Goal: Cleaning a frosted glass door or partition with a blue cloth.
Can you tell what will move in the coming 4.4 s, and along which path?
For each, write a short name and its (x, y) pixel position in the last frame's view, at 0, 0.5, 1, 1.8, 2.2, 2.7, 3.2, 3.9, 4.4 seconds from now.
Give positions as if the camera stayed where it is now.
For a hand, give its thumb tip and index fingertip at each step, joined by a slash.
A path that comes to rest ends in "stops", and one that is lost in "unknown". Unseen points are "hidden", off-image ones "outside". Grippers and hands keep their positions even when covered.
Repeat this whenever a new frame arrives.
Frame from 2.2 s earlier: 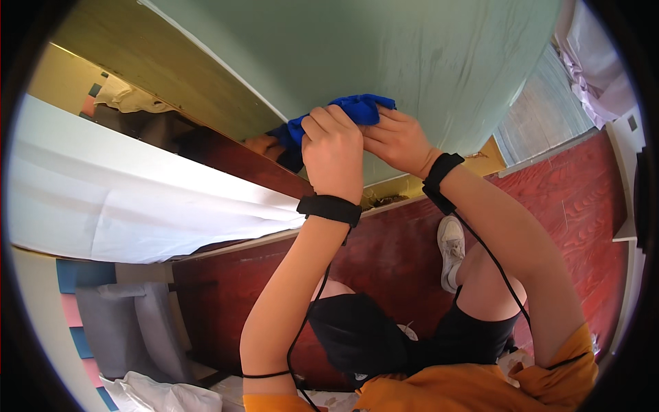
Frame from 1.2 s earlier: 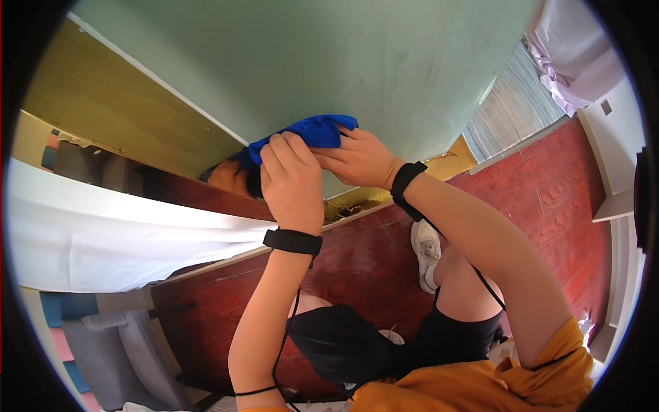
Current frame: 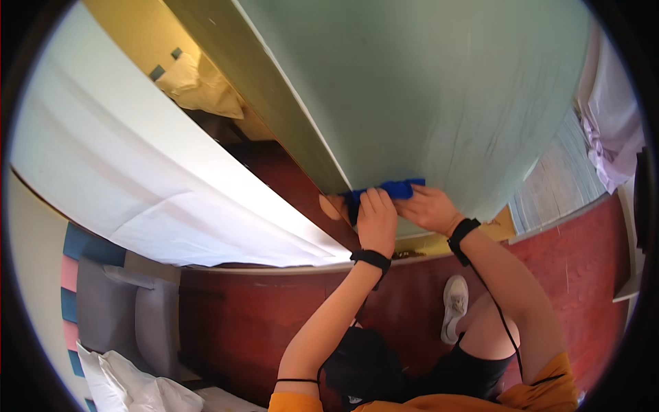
blue cloth: (389, 190) (389, 181) (382, 114) (387, 122) (390, 137) (393, 149) (391, 160) (395, 171) (394, 176)
left hand: (380, 205)/(377, 195) (371, 204)/(371, 195) (359, 143)/(367, 114) (362, 149)/(366, 128) (366, 165)/(369, 143) (373, 175)/(374, 159) (373, 182)/(374, 170) (376, 186)/(377, 184) (375, 191)/(376, 188)
right hand: (407, 210)/(392, 205) (402, 204)/(391, 198) (405, 151)/(393, 129) (400, 157)/(386, 139) (405, 170)/(387, 153) (400, 184)/(386, 165) (401, 191)/(386, 176) (402, 203)/(387, 189) (399, 208)/(386, 195)

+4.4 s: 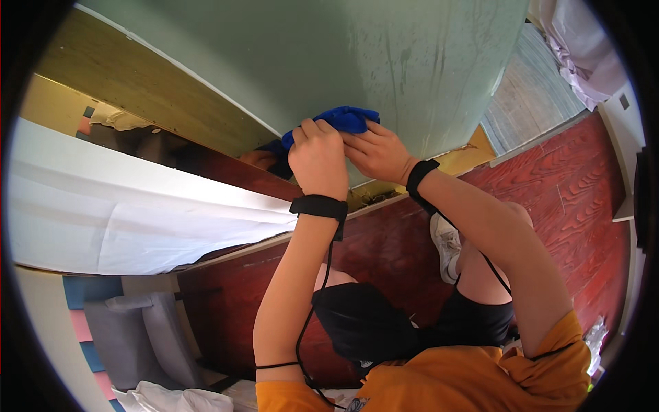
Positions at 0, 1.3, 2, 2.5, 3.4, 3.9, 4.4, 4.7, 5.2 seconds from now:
blue cloth: (337, 118) (341, 139) (333, 144) (337, 151) (339, 157) (338, 156) (312, 99) (300, 65) (303, 67)
left hand: (318, 139)/(319, 136) (328, 164)/(328, 158) (334, 162)/(330, 160) (337, 168)/(336, 166) (342, 173)/(342, 171) (340, 172)/(338, 169) (314, 132)/(314, 119) (290, 108)/(288, 84) (292, 110)/(287, 82)
right hand: (352, 152)/(333, 141) (356, 162)/(348, 159) (359, 161)/(357, 159) (361, 166)/(358, 164) (361, 170)/(357, 167) (360, 168)/(357, 164) (340, 125)/(326, 118) (329, 92)/(312, 84) (336, 90)/(315, 79)

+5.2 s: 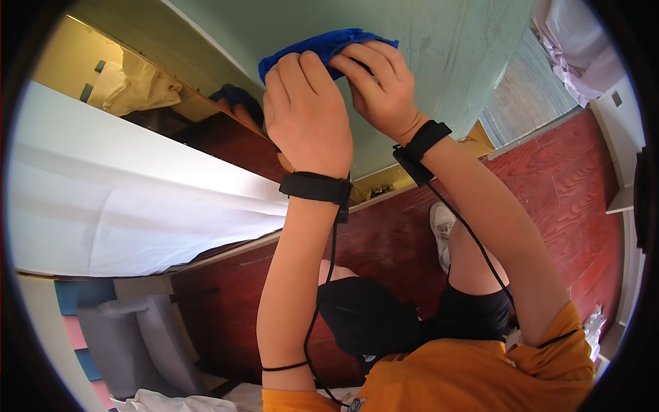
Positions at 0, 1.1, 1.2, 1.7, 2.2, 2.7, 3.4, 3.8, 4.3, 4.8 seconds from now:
blue cloth: (324, 46) (339, 104) (339, 107) (340, 117) (344, 126) (344, 134) (350, 147) (350, 148) (350, 153) (348, 155)
left hand: (309, 91)/(309, 59) (331, 125)/(331, 122) (331, 128)/(331, 125) (333, 137)/(334, 137) (336, 144)/(337, 142) (341, 152)/(342, 149) (349, 163)/(350, 161) (349, 167)/(350, 164) (349, 173)/(351, 167) (348, 173)/(349, 167)
right hand: (355, 73)/(336, 59) (362, 121)/(355, 118) (361, 126)/(354, 123) (361, 136)/(354, 134) (362, 142)/(354, 138) (364, 150)/(357, 144) (368, 161)/(365, 157) (369, 163)/(366, 159) (369, 167)/(366, 163) (365, 168)/(365, 165)

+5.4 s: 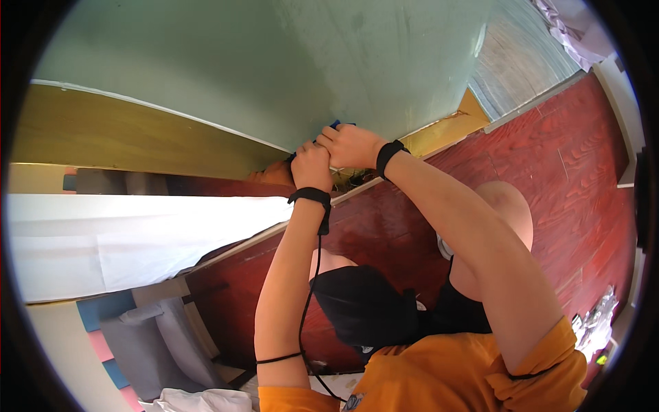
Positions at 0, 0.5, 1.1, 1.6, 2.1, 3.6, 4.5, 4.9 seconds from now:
blue cloth: (317, 140) (281, 110) (229, 54) (254, 78) (273, 68) (308, 110) (319, 128) (321, 133)
left hand: (316, 160)/(317, 154) (281, 138)/(282, 134) (224, 84)/(211, 63) (233, 101)/(228, 80) (251, 107)/(250, 89) (292, 140)/(293, 135) (318, 148)/(319, 148) (321, 150)/(322, 149)
right hand: (338, 153)/(336, 148) (307, 128)/(305, 124) (263, 52)/(232, 38) (292, 75)/(259, 64) (310, 93)/(276, 89) (326, 136)/(315, 133) (340, 146)/(334, 141) (343, 146)/(339, 144)

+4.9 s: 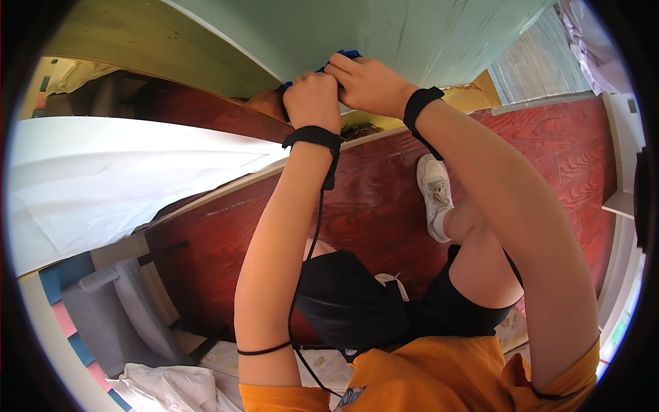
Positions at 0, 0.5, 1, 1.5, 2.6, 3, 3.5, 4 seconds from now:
blue cloth: (322, 69) (323, 70) (324, 73) (322, 79) (324, 85) (328, 89) (332, 96) (334, 105)
left hand: (318, 89)/(319, 89) (318, 93)/(321, 91) (320, 94)/(321, 93) (320, 100)/(322, 96) (325, 106)/(325, 102) (328, 110)/(327, 106) (333, 115)/(332, 112) (335, 120)/(334, 121)
right hand: (347, 89)/(342, 85) (350, 89)/(345, 87) (350, 93)/(342, 87) (347, 94)/(344, 92) (348, 100)/(347, 98) (350, 104)/(348, 102) (358, 114)/(357, 108) (354, 120)/(356, 115)

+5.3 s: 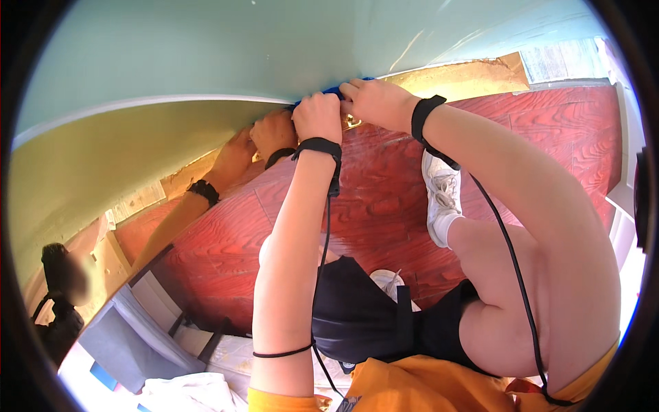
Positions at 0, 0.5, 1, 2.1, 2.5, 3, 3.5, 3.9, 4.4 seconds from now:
blue cloth: (334, 92) (339, 94) (344, 96) (345, 91) (340, 91) (355, 104) (392, 119) (343, 153) (374, 173)
left hand: (325, 108)/(325, 111) (330, 115)/(331, 113) (332, 119)/(336, 117) (333, 106)/(333, 107) (331, 104)/(332, 107) (343, 116)/(337, 109) (373, 137)/(375, 109) (362, 151)/(338, 130) (392, 169)/(368, 153)
right hand: (361, 109)/(353, 105) (365, 112)/(351, 107) (370, 120)/(354, 111) (360, 111)/(351, 98) (356, 108)/(351, 101) (395, 147)/(366, 117) (425, 133)/(391, 98) (372, 154)/(353, 136) (374, 149)/(371, 139)

